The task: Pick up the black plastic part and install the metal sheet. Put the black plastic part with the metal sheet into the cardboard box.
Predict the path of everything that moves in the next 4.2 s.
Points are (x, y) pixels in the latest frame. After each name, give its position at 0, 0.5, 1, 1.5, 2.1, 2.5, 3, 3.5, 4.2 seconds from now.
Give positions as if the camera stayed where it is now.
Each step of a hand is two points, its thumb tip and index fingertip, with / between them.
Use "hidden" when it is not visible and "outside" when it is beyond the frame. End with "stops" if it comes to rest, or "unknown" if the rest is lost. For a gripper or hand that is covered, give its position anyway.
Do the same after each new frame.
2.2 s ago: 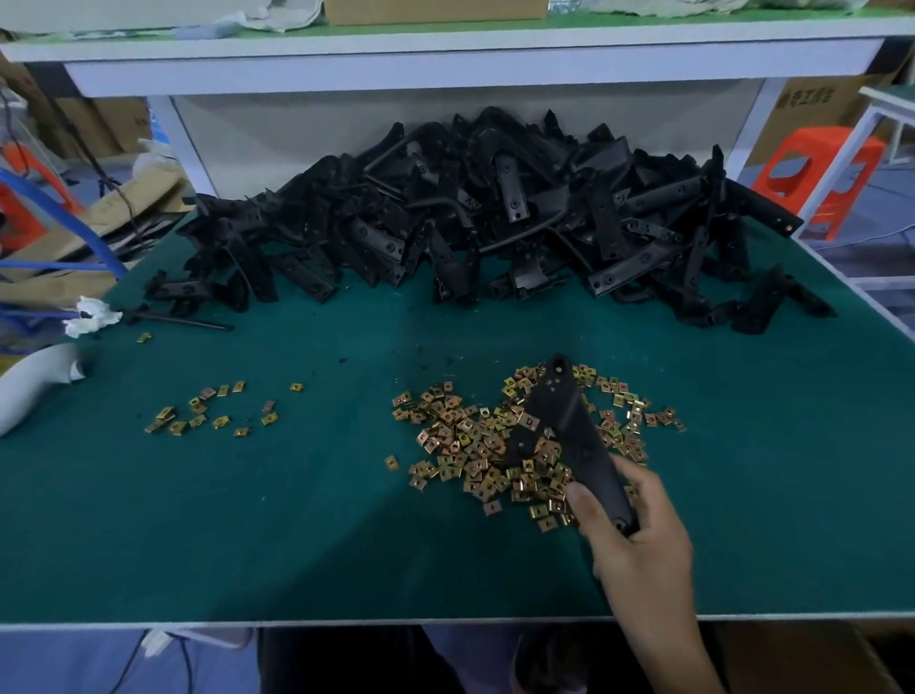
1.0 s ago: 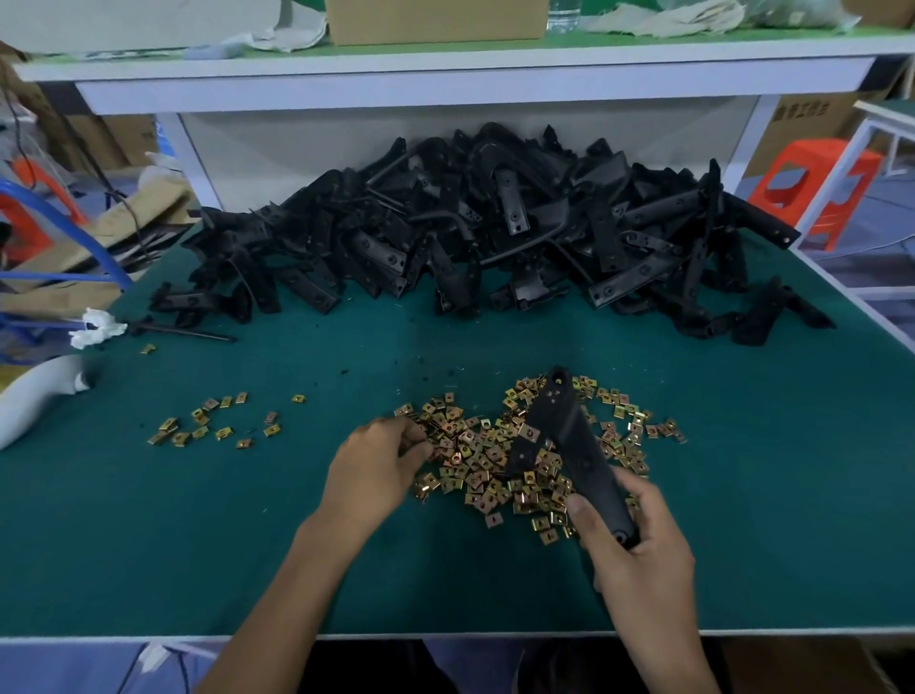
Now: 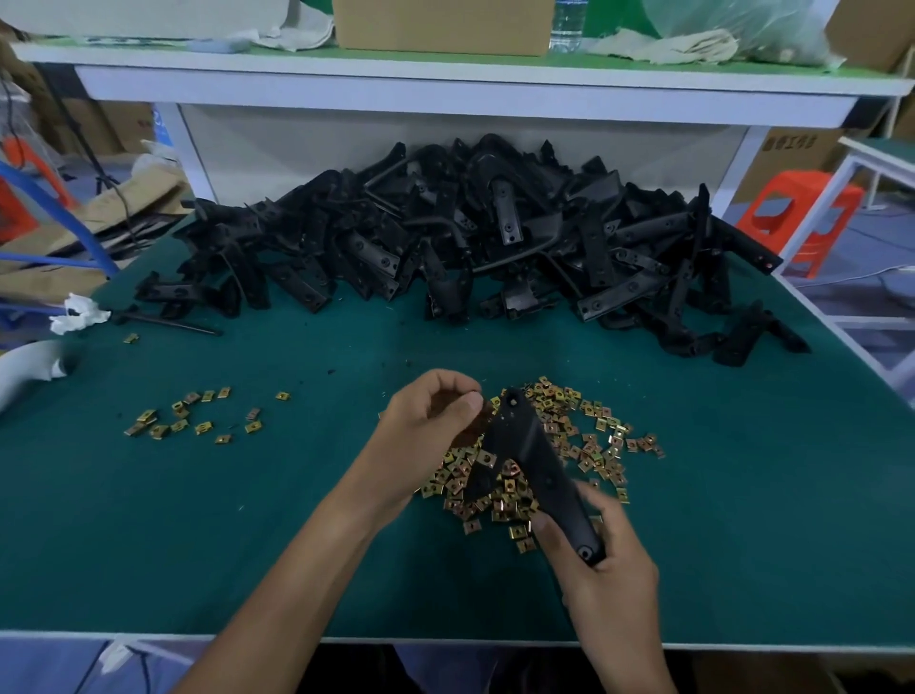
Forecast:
black angled plastic bracket: (535, 467) (535, 466) (534, 465) (524, 471) (530, 475) (555, 468) outside hidden hidden
brass metal clip: (483, 405) (493, 406) (494, 407) (484, 425) (478, 424) (508, 408) outside hidden hidden
left hand: (475, 399)/(480, 396) (478, 405)/(492, 400) (482, 409)/(496, 400) (479, 424)/(484, 421) (505, 429)/(488, 433) (535, 413)/(517, 411) outside (662, 527)/(679, 500) (526, 322)/(513, 306)
right hand: (535, 529)/(562, 487) (536, 530)/(563, 486) (536, 530)/(561, 488) (522, 534)/(540, 499) (516, 533)/(544, 491) (558, 534)/(564, 505) outside outside/(838, 674) (594, 504)/(597, 501)

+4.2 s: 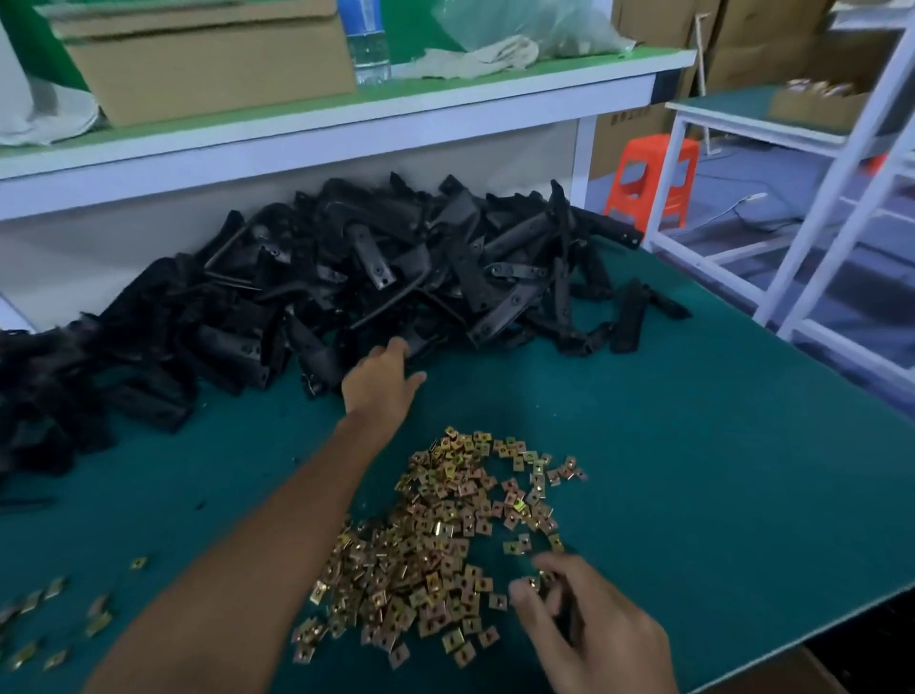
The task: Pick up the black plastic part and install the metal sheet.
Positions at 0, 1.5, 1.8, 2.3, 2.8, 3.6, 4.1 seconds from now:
black angled plastic bracket: (416, 339) (498, 543) (506, 537) (500, 528) (498, 551) (495, 575) (497, 595)
brass metal clip: hidden hidden hidden (362, 500) (383, 575) (383, 615) hidden
left hand: (419, 369)/(401, 355) (409, 462)/(407, 465) (400, 470)/(378, 474) (357, 493)/(353, 485) (372, 574)/(367, 565) (377, 614)/(380, 582) (404, 660)/(402, 604)
right hand: (517, 588)/(525, 572) (511, 643)/(542, 574) (514, 651)/(540, 578) (491, 630)/(511, 560) (498, 620)/(519, 562) (519, 606)/(534, 576) (517, 610)/(531, 587)

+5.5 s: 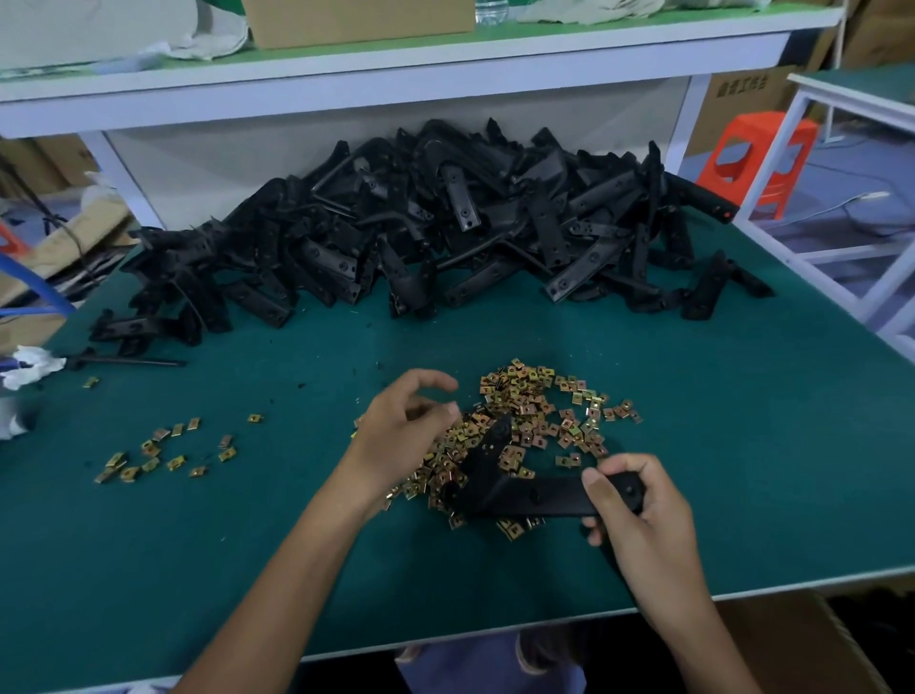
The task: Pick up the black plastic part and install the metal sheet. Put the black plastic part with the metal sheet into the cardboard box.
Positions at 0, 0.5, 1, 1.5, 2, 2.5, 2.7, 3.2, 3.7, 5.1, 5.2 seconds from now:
black angled plastic bracket: (526, 495) (528, 495) (527, 497) (522, 498) (542, 477) (670, 580) outside hidden hidden hidden hidden
black angled plastic bracket: (407, 288) (407, 288) (407, 288) (407, 288) (407, 288) (407, 288) (407, 288) (407, 288) (407, 288) (568, 483) (579, 442)
brass metal clip: hidden hidden hidden (454, 493) (525, 491) (606, 489) (793, 613) hidden hidden hidden hidden
brass metal clip: (455, 409) (473, 423) (477, 437) (472, 448) (505, 419) (654, 488) (865, 657) hidden hidden hidden hidden
left hand: (454, 403)/(463, 392) (460, 422)/(478, 418) (471, 438)/(485, 413) (472, 445)/(494, 415) (509, 445)/(508, 400) (638, 513)/(662, 488) (795, 653)/(868, 631) (673, 575)/(710, 558) (428, 358)/(423, 347) (498, 473)/(510, 473) (456, 431)/(490, 460)
right hand: (588, 474)/(597, 481) (589, 473)/(596, 477) (587, 475)/(596, 478) (584, 469)/(592, 476) (611, 460)/(619, 468) (714, 652)/(708, 609) outside outside (579, 487)/(582, 466) (622, 499)/(627, 450) (625, 492)/(620, 455)

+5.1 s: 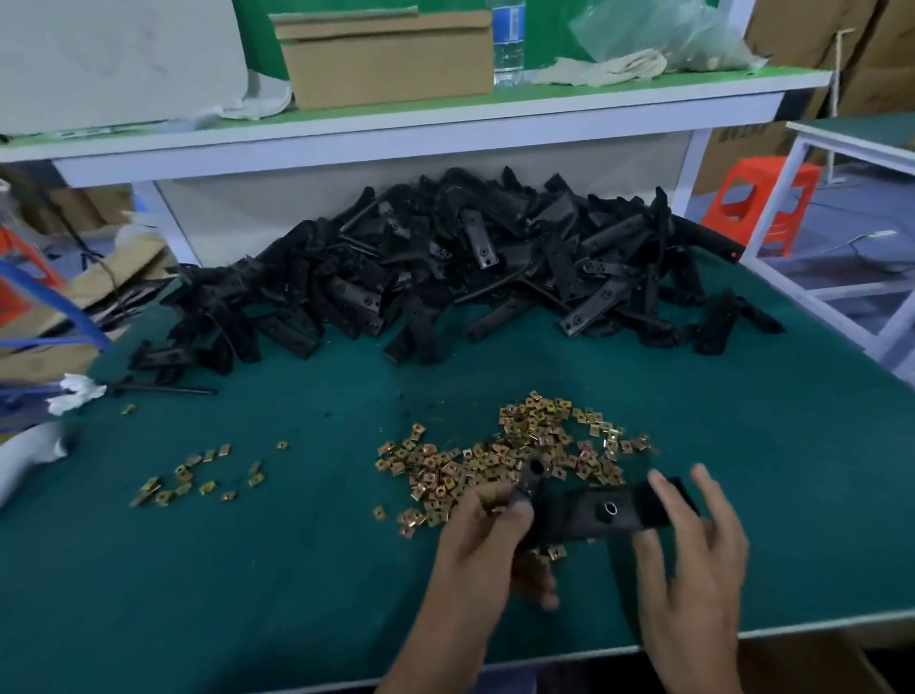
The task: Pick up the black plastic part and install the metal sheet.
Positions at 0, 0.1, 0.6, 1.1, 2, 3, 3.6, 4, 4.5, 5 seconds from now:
black angled plastic bracket: (589, 512) (598, 472) (598, 428) (591, 430) (590, 430) (591, 431) (590, 430) (575, 438) (568, 442) (562, 444)
brass metal clip: hidden hidden hidden hidden hidden (437, 411) (442, 413) (507, 437) (506, 434) (508, 444)
left hand: (522, 499)/(534, 500) (482, 458)/(514, 487) (415, 413)/(417, 420) (423, 431)/(423, 426) (420, 411)/(423, 415) (433, 415)/(439, 412) (442, 417)/(446, 403) (499, 441)/(515, 429) (498, 436)/(514, 427) (499, 444)/(509, 430)
right hand: (643, 528)/(646, 480) (647, 521)/(639, 485) (620, 506)/(608, 507) (614, 506)/(606, 513) (613, 506)/(604, 512) (612, 506)/(605, 514) (613, 506)/(606, 514) (612, 505)/(605, 531) (608, 505)/(601, 531) (604, 507)/(599, 534)

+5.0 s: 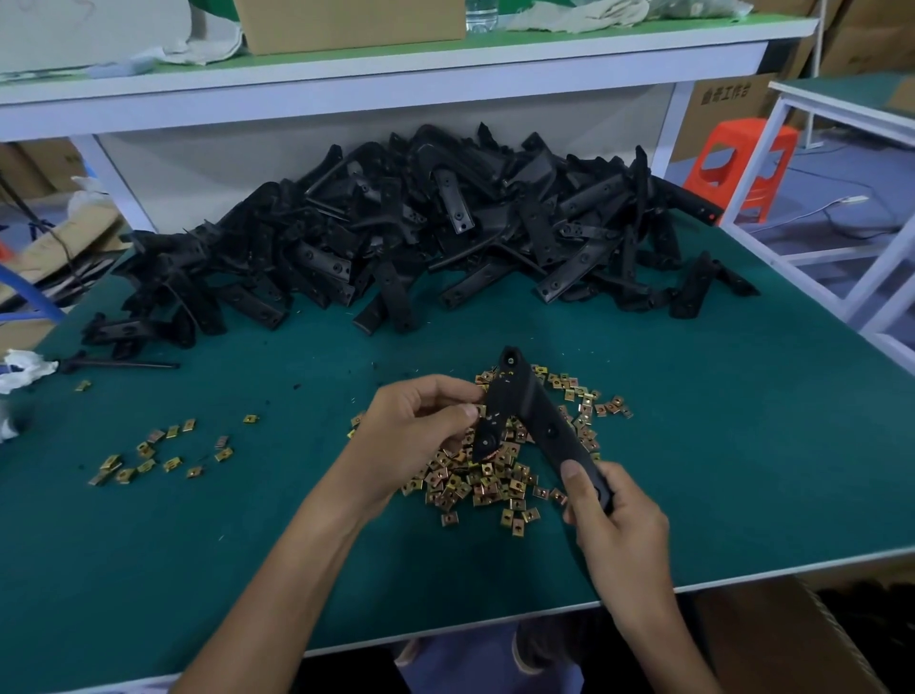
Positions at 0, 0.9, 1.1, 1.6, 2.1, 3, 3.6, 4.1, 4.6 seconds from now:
brass metal clip: (480, 411) (465, 422) (458, 420) (458, 419) (477, 430) hidden hidden hidden hidden
brass metal clip: hidden hidden hidden hidden hidden hidden hidden (461, 401) (476, 414)
left hand: (471, 411)/(481, 396) (459, 419)/(463, 376) (453, 417)/(457, 376) (452, 417)/(456, 378) (471, 424)/(476, 388) (317, 407)/(323, 405) (419, 385)/(420, 382) (448, 405)/(454, 394) (471, 416)/(473, 412)

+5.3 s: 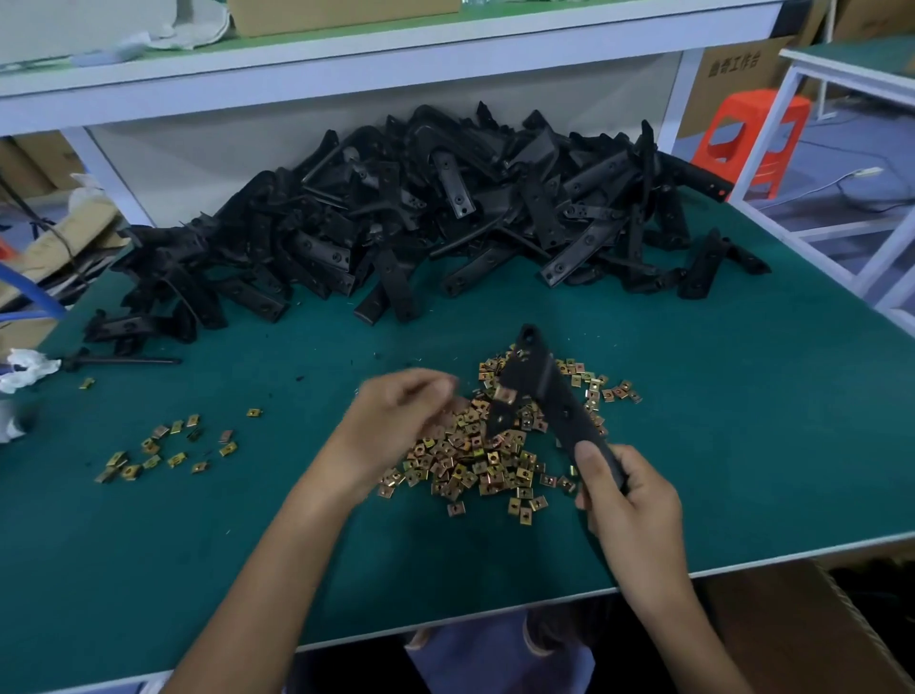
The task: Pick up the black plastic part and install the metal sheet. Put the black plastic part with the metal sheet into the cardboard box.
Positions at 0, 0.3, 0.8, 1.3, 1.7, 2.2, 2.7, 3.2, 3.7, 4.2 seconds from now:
black angled plastic bracket: (553, 392) (551, 391) (543, 400) (533, 405) (528, 409) (537, 409) (604, 462) outside hidden hidden
brass metal clip: (505, 395) (504, 394) (494, 404) (485, 416) (479, 421) (638, 498) (841, 596) outside hidden hidden
brass metal clip: hidden hidden hidden (484, 366) (487, 375) (489, 374) (580, 386) outside hidden hidden
left hand: (442, 390)/(457, 393) (393, 398)/(396, 393) (422, 370)/(435, 357) (472, 367)/(488, 363) (477, 372)/(493, 374) (507, 393)/(508, 369) (589, 409)/(576, 374) outside (658, 552)/(684, 538) (472, 319)/(471, 306)
right hand: (588, 449)/(587, 487) (588, 447)/(587, 487) (583, 447)/(581, 478) (578, 457)/(576, 484) (564, 457)/(579, 497) (565, 461)/(569, 488) (588, 546)/(580, 544) outside (845, 624)/(839, 594) (600, 451)/(601, 443)

